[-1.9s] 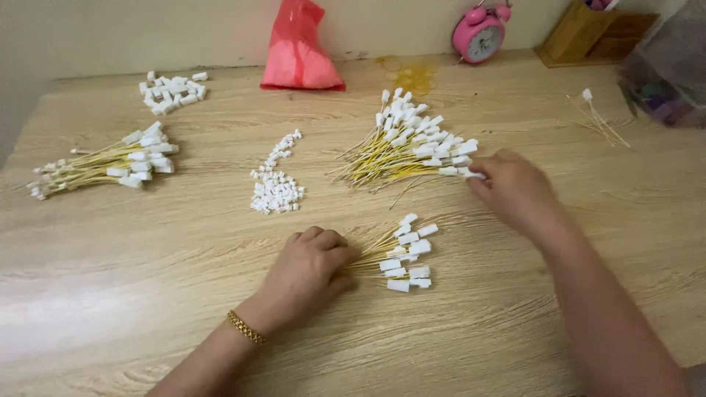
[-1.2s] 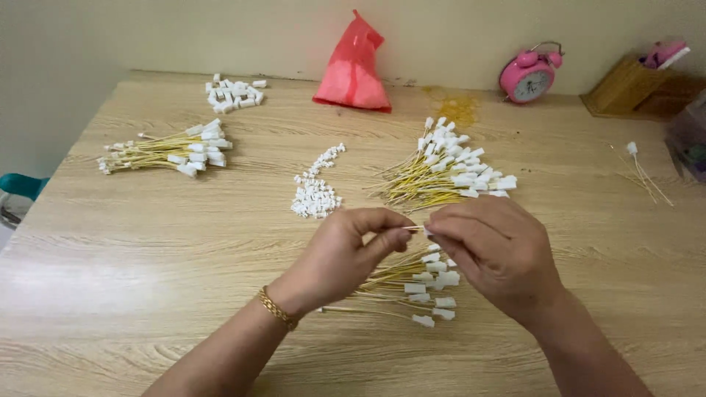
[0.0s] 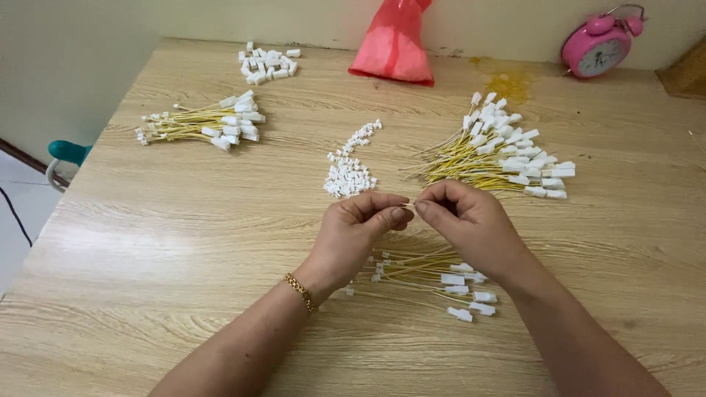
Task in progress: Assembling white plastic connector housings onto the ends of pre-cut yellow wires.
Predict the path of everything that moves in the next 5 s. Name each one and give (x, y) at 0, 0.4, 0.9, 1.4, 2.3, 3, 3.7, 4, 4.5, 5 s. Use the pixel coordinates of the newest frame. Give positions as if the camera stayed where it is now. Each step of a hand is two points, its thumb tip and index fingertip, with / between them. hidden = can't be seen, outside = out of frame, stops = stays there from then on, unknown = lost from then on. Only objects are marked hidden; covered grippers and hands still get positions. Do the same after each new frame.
yellow wire pair with white plug: (411, 205) (409, 209) (412, 207) (409, 217) (451, 210) (443, 214) (439, 216) (437, 217) (423, 236) (429, 249)
left hand: (397, 210)/(406, 205) (398, 210)/(401, 211) (394, 210)/(402, 205) (394, 211)/(398, 217) (373, 197)/(369, 191) (391, 206)/(408, 203) (397, 213)/(410, 208) (401, 216)/(411, 211) (394, 223)/(402, 221) (407, 242)/(405, 238)
right hand: (421, 207)/(417, 210) (418, 215)/(416, 215) (422, 210)/(420, 211) (418, 218)/(418, 219) (427, 208)/(428, 212) (423, 215)/(426, 216) (421, 219)/(427, 216) (419, 219)/(422, 222) (432, 211)/(432, 212) (505, 186)/(510, 175)

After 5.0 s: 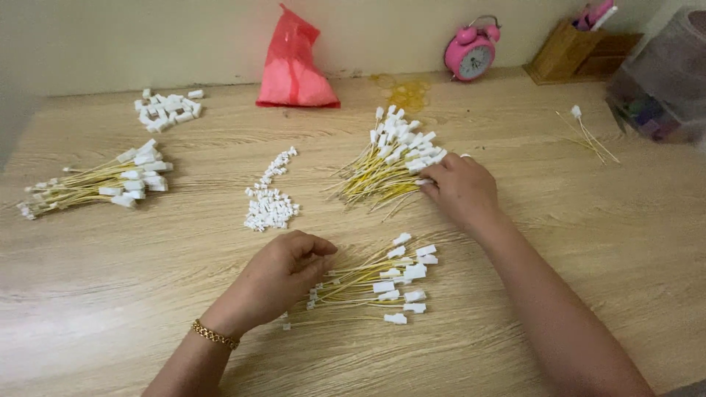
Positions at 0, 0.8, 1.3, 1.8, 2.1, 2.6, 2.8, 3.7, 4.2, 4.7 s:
yellow wire pair with white plug: (397, 195) (377, 206) (322, 224) (323, 219) (325, 218) (321, 223) (322, 221) (323, 222) (326, 221) (359, 217)
left hand: (333, 261)/(333, 256) (333, 232)/(339, 228) (319, 231)/(320, 228) (314, 227)/(320, 222) (314, 228)/(320, 223) (310, 226)/(314, 227) (310, 226)/(316, 225) (310, 226)/(318, 224) (308, 225)/(321, 226) (258, 198)/(266, 193)
right hand: (422, 187)/(425, 176) (428, 202)/(433, 194) (326, 232)/(325, 219) (332, 220)/(332, 222) (335, 218)/(332, 220) (331, 226)/(330, 225) (332, 224)/(331, 223) (333, 223)/(333, 226) stops

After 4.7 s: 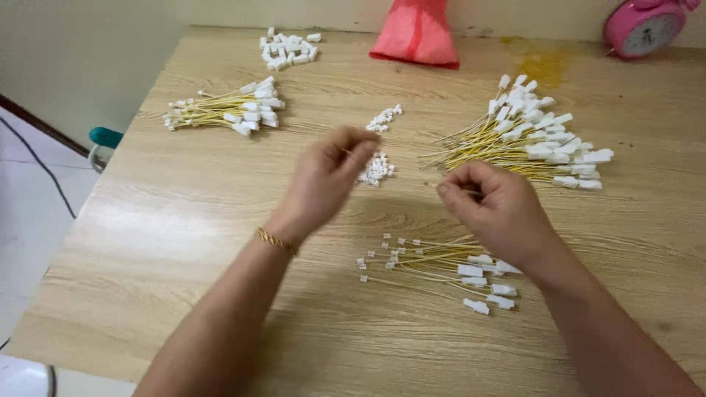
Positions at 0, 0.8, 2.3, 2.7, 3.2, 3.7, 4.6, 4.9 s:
yellow wire pair with white plug: (472, 193) (466, 196) (456, 200) (455, 200) (455, 201) (448, 204) (439, 235) (439, 235)
yellow wire pair with white plug: hidden hidden hidden hidden hidden hidden (525, 173) (508, 188)
left hand: (374, 152)/(379, 149) (386, 182)/(380, 178) (407, 185)/(421, 188) (408, 187)/(420, 183) (412, 191)/(421, 189) (410, 193)/(418, 192) (410, 222)/(412, 201) (497, 198)/(496, 155)
right hand: (443, 192)/(445, 196) (441, 193)/(444, 198) (436, 202)/(446, 196) (435, 203)/(444, 198) (436, 200)/(442, 203) (426, 201)/(427, 206) (569, 182)/(579, 172) (556, 195)/(573, 186)

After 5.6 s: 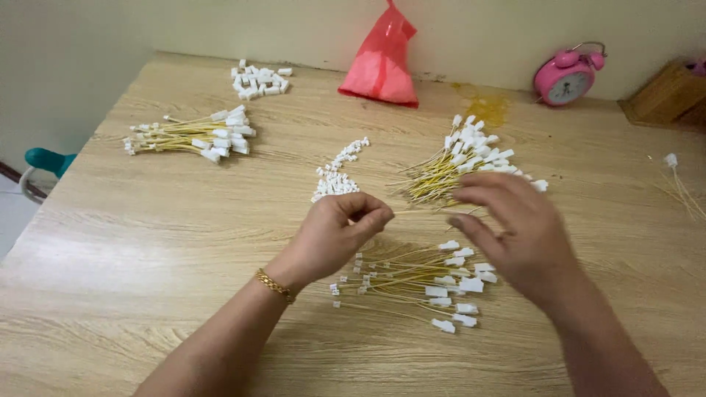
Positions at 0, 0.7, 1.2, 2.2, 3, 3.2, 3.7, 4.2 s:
yellow wire pair with white plug: (428, 212) (397, 216) (396, 217) (396, 222) (409, 213) (407, 209) (407, 209) (402, 216)
left hand: (389, 217)/(389, 220) (387, 221)/(394, 215) (385, 219)/(388, 220) (384, 222)/(388, 218) (352, 190)/(356, 177) (303, 160)/(299, 153) (315, 169)/(314, 164) (380, 218)/(389, 210)
right hand: (452, 225)/(458, 200) (408, 220)/(406, 219) (403, 222)/(402, 220) (405, 225)/(403, 226) (413, 220)/(412, 222) (412, 213)/(413, 217) (411, 215)/(412, 220) (407, 217)/(406, 222)

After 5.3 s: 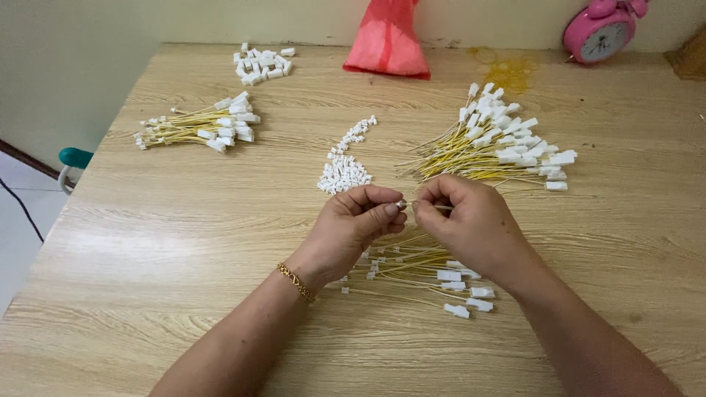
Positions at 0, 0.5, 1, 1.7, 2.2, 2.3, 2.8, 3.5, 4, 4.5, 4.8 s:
yellow wire pair with white plug: (440, 207) (436, 210) (431, 211) (426, 236) hidden hidden hidden hidden hidden hidden hidden
yellow wire pair with white plug: (522, 181) (522, 181) (522, 181) (512, 183) (494, 183) (482, 193) (437, 177) (402, 197) (406, 190) (404, 194) (402, 197)
left hand: (388, 207)/(395, 200) (391, 210)/(397, 204) (392, 209)/(398, 203) (399, 240)/(396, 235) (461, 196)/(457, 127) (470, 211)/(468, 154) (378, 192)/(381, 195) (395, 203)/(398, 203) (387, 194)/(394, 190) (391, 197)/(397, 196) (393, 196)/(392, 198)
right hand: (418, 209)/(421, 209) (414, 209)/(417, 213) (408, 209)/(409, 213) (544, 197)/(548, 187) (525, 191)/(535, 170) (496, 198)/(506, 174) (491, 177)/(497, 154) (410, 203)/(412, 196) (421, 195)/(422, 199) (420, 199)/(417, 198) (417, 201)/(415, 201)

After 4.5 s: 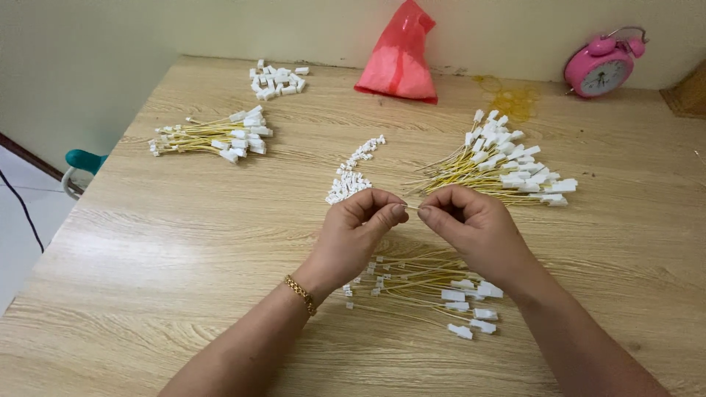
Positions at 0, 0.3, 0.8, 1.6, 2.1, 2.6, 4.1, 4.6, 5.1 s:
yellow wire pair with white plug: (413, 207) (411, 210) (428, 211) (414, 216) (417, 214) (417, 215) (445, 222) stops
small white connector housing: hidden hidden hidden hidden (398, 209) (407, 215) (402, 219) (406, 224) (409, 227)
left hand: (398, 210)/(403, 209) (400, 209)/(398, 211) (347, 186)/(352, 175) (380, 206)/(381, 204) (394, 211)/(404, 207) (400, 215)/(407, 217) (396, 220)/(406, 211) (400, 225)/(404, 211) (402, 229)/(405, 212)
right hand: (426, 213)/(423, 212) (423, 215)/(421, 215) (429, 214)/(430, 216) (421, 218)/(420, 222) (425, 217)/(423, 222) (423, 219)/(423, 220) (424, 223)/(424, 223) (423, 229)/(427, 227) (421, 230)/(424, 232)

